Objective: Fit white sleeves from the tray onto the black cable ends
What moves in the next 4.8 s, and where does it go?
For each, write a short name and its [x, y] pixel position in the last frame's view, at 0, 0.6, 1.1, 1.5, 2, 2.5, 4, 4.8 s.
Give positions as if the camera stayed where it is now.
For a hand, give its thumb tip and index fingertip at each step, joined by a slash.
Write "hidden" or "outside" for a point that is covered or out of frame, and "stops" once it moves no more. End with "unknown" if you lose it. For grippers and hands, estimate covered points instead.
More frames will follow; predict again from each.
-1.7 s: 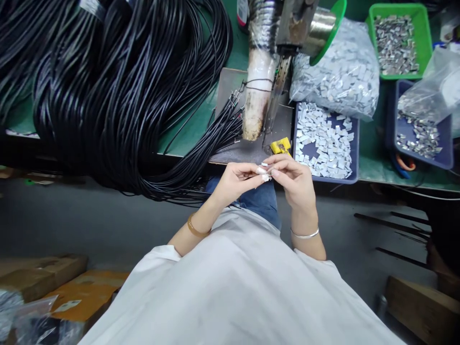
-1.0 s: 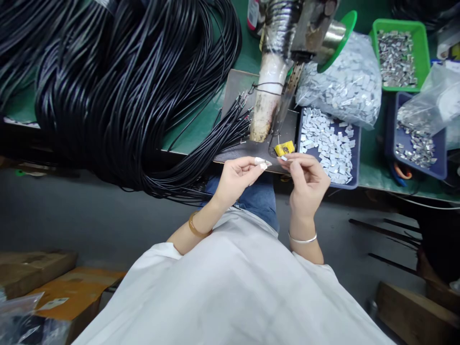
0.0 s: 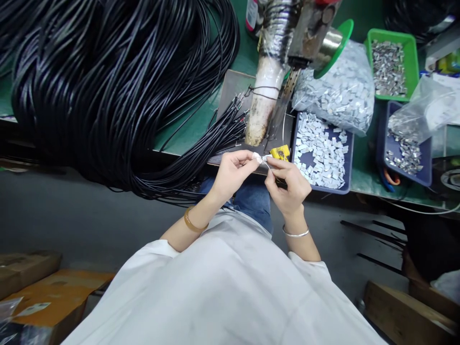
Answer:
black cable: [246, 161] [245, 157] [246, 162] [246, 158] [246, 160] [247, 160] [189, 108] [248, 170]
left hand: [269, 160]/[261, 166] [265, 155]/[262, 161] [265, 162]/[263, 163] [264, 159]/[264, 159] [261, 160]/[264, 160] [262, 161]/[263, 161] [196, 119]/[197, 121] [262, 173]/[259, 171]
right hand: [269, 171]/[267, 174] [270, 166]/[271, 169] [270, 169]/[271, 172] [269, 166]/[268, 167] [268, 163]/[267, 163] [269, 164]/[269, 165] [305, 158]/[306, 160] [276, 171]/[274, 174]

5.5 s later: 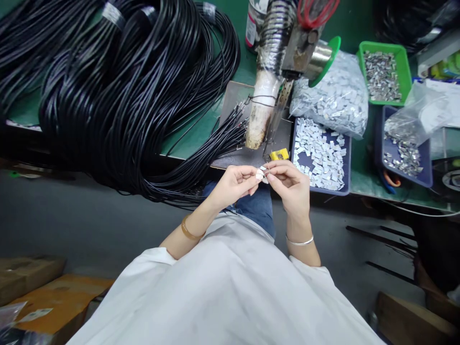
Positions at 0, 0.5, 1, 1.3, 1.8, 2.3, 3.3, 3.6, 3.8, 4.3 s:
black cable: [251, 175] [247, 172] [245, 164] [247, 161] [247, 159] [247, 160] [248, 164] [245, 161] [244, 159] [247, 164]
white sleeve: [264, 170] [274, 163] [264, 163] [266, 159] [267, 157] [268, 156] [266, 161] [267, 158] [268, 155] [267, 159]
left hand: [272, 181]/[261, 185] [266, 175]/[264, 175] [266, 164]/[261, 167] [268, 162]/[262, 163] [262, 161]/[262, 162] [261, 159]/[262, 162] [262, 164]/[263, 166] [265, 159]/[262, 164] [265, 157]/[262, 162] [258, 163]/[264, 161]
right hand: [267, 176]/[266, 176] [283, 171]/[279, 169] [271, 174]/[272, 172] [269, 172]/[269, 173] [268, 170]/[268, 169] [268, 166]/[268, 168] [266, 169]/[266, 169] [268, 167]/[264, 164] stops

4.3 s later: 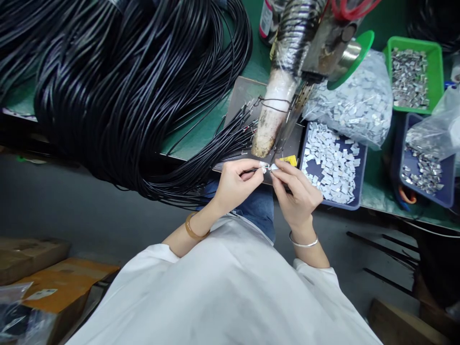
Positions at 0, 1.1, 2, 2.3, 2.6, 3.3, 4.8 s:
black cable: [251, 172] [213, 142] [250, 179] [256, 181] [255, 184] [253, 191] [252, 167]
white sleeve: hidden hidden [324, 182] [275, 177] [270, 180] [272, 177] [276, 165]
left hand: [263, 171]/[270, 170] [224, 139]/[224, 139] [265, 186]/[260, 182] [277, 188]/[265, 190] [277, 191]/[262, 196] [269, 201]/[267, 193] [271, 169]/[268, 172]
right hand: [274, 176]/[269, 172] [331, 172]/[334, 176] [327, 176]/[331, 184] [278, 184]/[276, 185] [273, 185]/[270, 185] [277, 184]/[274, 184] [274, 178]/[274, 180]

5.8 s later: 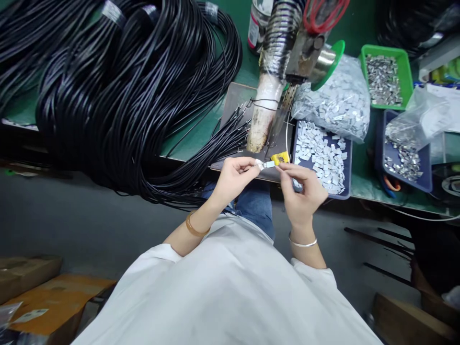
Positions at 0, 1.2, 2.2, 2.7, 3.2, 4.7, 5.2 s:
black cable: [249, 168] [250, 165] [252, 200] hidden hidden hidden hidden
white sleeve: [270, 165] [270, 165] [266, 201] hidden hidden hidden hidden
white sleeve: hidden hidden hidden hidden hidden [280, 169] [266, 173]
left hand: [265, 168]/[264, 170] [266, 167]/[263, 171] [259, 205]/[262, 207] [224, 148]/[223, 139] [210, 137]/[205, 138] [270, 176]/[261, 178] [273, 184]/[263, 190]
right hand: [285, 173]/[286, 171] [271, 172]/[271, 173] unknown

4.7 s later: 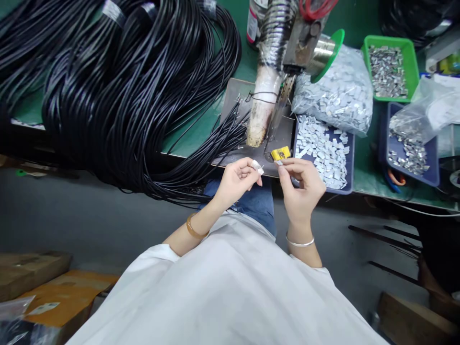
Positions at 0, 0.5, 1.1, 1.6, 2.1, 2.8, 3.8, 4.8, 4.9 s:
white sleeve: [279, 163] [265, 168] [275, 161] [263, 160] [269, 154] [269, 154] [268, 162] [267, 156] [267, 157]
left hand: [269, 170]/[260, 173] [271, 177]/[262, 185] [266, 170]/[263, 172] [269, 160]/[262, 164] [263, 157]/[262, 161] [261, 158]/[264, 160] [263, 166]/[263, 167] stops
right hand: [281, 169]/[279, 172] [268, 173]/[267, 173] [280, 173]/[275, 169] [270, 172]/[269, 174] [269, 164]/[267, 167] [267, 162]/[266, 163] [288, 168]/[288, 165] [271, 165]/[269, 166] [275, 166]/[273, 166]

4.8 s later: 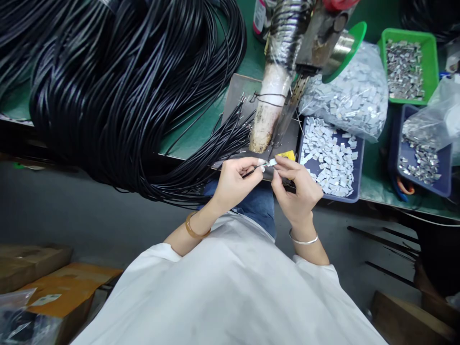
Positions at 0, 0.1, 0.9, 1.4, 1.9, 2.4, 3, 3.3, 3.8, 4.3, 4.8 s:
white sleeve: hidden hidden hidden [296, 182] [270, 175] [268, 179] [272, 172] [269, 172] [269, 167] [272, 160] [272, 162]
left hand: [265, 170]/[268, 170] [264, 171]/[268, 173] [220, 147]/[221, 145] [271, 185]/[268, 183] [276, 189]/[266, 192] [271, 189]/[264, 195] [271, 192]/[270, 187] [271, 179]/[266, 180] [274, 172]/[267, 171] [268, 164]/[268, 167] [265, 166]/[267, 167]
right hand: [275, 173]/[274, 174] [279, 174]/[278, 174] [326, 165]/[322, 167] [302, 178]/[305, 182] [274, 180]/[270, 179] [271, 185]/[268, 184] [278, 179]/[276, 178] [280, 183]/[275, 180] [274, 179]/[272, 181] [273, 173]/[272, 175] [272, 171]/[270, 173]

